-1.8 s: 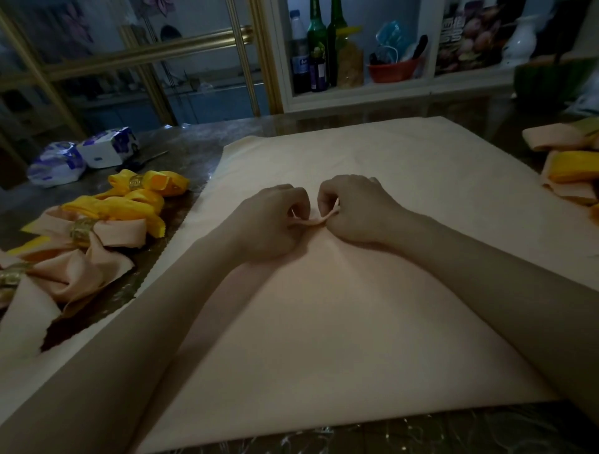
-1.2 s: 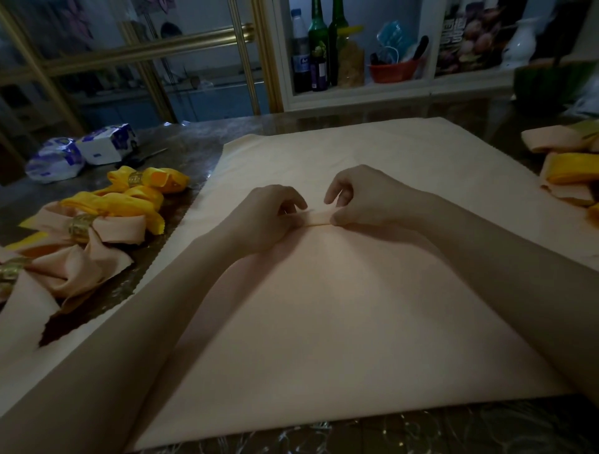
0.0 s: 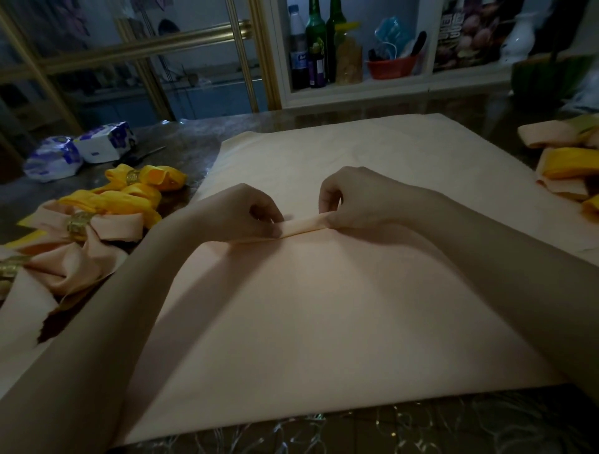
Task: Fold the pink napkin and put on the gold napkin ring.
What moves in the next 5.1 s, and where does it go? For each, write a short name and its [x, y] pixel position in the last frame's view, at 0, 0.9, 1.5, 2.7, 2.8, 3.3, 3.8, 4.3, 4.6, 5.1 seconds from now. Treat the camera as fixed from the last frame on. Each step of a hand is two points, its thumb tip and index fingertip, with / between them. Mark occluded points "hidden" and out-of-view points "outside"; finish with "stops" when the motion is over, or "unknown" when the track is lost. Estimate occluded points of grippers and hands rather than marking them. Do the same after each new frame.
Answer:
pink cloth napkin: [314, 300] [312, 300] [318, 294] [320, 281] [327, 284] [329, 287] [335, 277] [336, 280] [340, 280] [344, 264]
left hand: [279, 230]/[289, 222] [282, 239]/[284, 226] [279, 225]/[295, 226] [284, 234]/[288, 227] [286, 241]/[289, 231] [297, 244]/[294, 234] [291, 234]/[297, 231] [304, 246]/[302, 246] [301, 254]/[304, 249] [306, 231]/[310, 225]
right hand: [324, 220]/[317, 216] [333, 212]/[320, 221] [331, 229]/[329, 218] [366, 217]/[353, 207] [369, 223]/[357, 219] [359, 219]/[359, 221] [377, 223]/[369, 212] [376, 222]/[370, 227] [378, 230]/[371, 227] [378, 227]/[371, 218]

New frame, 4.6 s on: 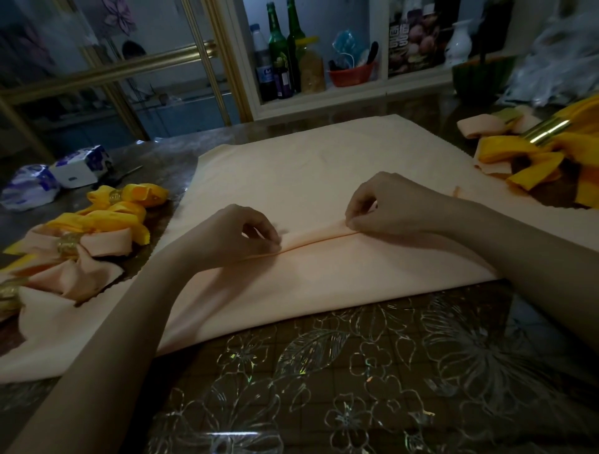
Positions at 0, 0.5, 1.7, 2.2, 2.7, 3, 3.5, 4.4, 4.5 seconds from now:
pink cloth napkin: [316, 267] [319, 253] [330, 260] [331, 261] [336, 264] [334, 265] [341, 277] [366, 280] [369, 281]
left hand: [280, 248]/[283, 243] [283, 228]/[286, 223] [297, 247]/[295, 239] [309, 254]/[306, 231] [315, 243]/[311, 246] [313, 253]/[312, 242] [328, 263]/[320, 263] [365, 293]/[375, 262] [363, 293]/[376, 265]
right hand: [345, 220]/[339, 218] [344, 218]/[337, 210] [366, 226]/[364, 218] [372, 228]/[366, 225] [349, 229]/[356, 224] [355, 234]/[342, 229] [371, 258]/[364, 254] [380, 275]/[371, 265] [377, 266]/[376, 265]

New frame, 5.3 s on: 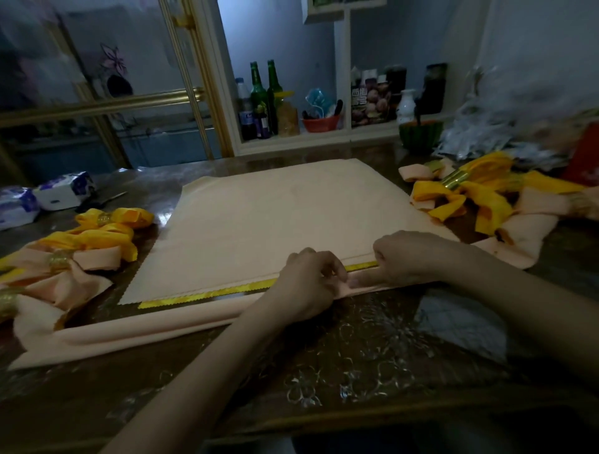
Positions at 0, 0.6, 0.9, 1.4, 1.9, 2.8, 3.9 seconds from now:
pink cloth napkin: [348, 286] [367, 278] [323, 367] [319, 289] [306, 274] [320, 289] [346, 293]
left hand: [334, 282]/[348, 282] [357, 246]/[349, 286] [332, 288]/[332, 289] [286, 272]/[294, 265] [260, 283]/[247, 280] [283, 249]/[283, 262] [323, 230]/[288, 237]
right hand: [345, 284]/[385, 269] [400, 273]/[433, 271] [311, 352]/[316, 358] [331, 296]/[318, 283] [334, 272]/[339, 261] [337, 254]/[330, 271] [366, 307]/[373, 295]

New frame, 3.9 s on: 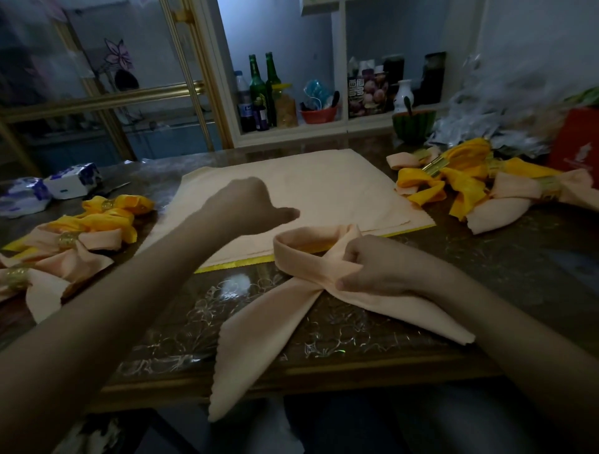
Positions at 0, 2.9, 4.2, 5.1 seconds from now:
pink cloth napkin: [318, 269] [320, 202] [299, 201] [301, 200]
gold napkin ring: hidden [386, 129] [342, 200] [353, 199]
left hand: [298, 211]/[267, 219] [322, 189]/[311, 176] [351, 215]/[341, 207] [350, 208]/[349, 186]
right hand: [334, 281]/[343, 272] [379, 134]/[376, 116] [337, 206]/[325, 177] [348, 201]/[339, 188]

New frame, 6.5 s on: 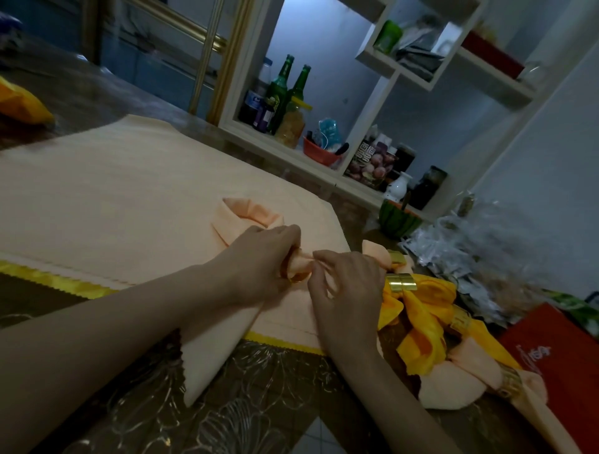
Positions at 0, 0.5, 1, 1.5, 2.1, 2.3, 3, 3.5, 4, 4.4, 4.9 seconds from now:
pink cloth napkin: [257, 262] [265, 274] [258, 284] [254, 269] [268, 282] [269, 289] [300, 293] [292, 301] [290, 259] [312, 244] [301, 221]
gold napkin ring: [292, 267] [298, 256] [297, 268] [289, 270] [300, 275] [297, 280] [293, 277] [283, 271] [269, 246] [304, 241] [317, 220]
left hand: [303, 277]/[303, 252] [294, 272]/[301, 237] [290, 278]/[312, 240] [291, 235]/[265, 211] [279, 264]/[281, 269] [278, 271]/[284, 280] [305, 294]/[329, 250] [296, 286]/[310, 252] [282, 260]/[294, 224] [300, 246]/[291, 184] [336, 244]/[324, 235]
right hand: [318, 260]/[315, 253] [302, 273]/[303, 291] [294, 270]/[284, 293] [292, 271]/[282, 266] [301, 272]/[293, 290] [292, 281]/[280, 282] [295, 267]/[289, 263] [285, 266]/[276, 263] [325, 246]/[314, 245] [333, 253]/[334, 247] [331, 247]/[324, 243]

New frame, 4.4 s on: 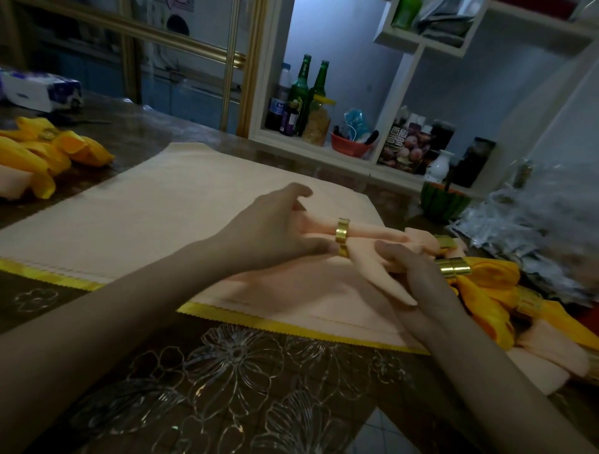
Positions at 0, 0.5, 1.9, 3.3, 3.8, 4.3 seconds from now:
pink cloth napkin: [351, 239] [337, 218] [333, 230] [326, 218] [329, 222] [353, 238]
gold napkin ring: [343, 236] [352, 214] [354, 241] [316, 208] [325, 209] [354, 229]
left hand: [339, 242]/[322, 182] [374, 235]/[361, 228] [368, 237]/[355, 224] [323, 200]/[324, 208] [329, 206]/[332, 215] [359, 210]/[355, 223]
right hand: [373, 244]/[374, 239] [370, 239]/[363, 236] [376, 229]/[354, 234] [361, 252]/[349, 240] unknown

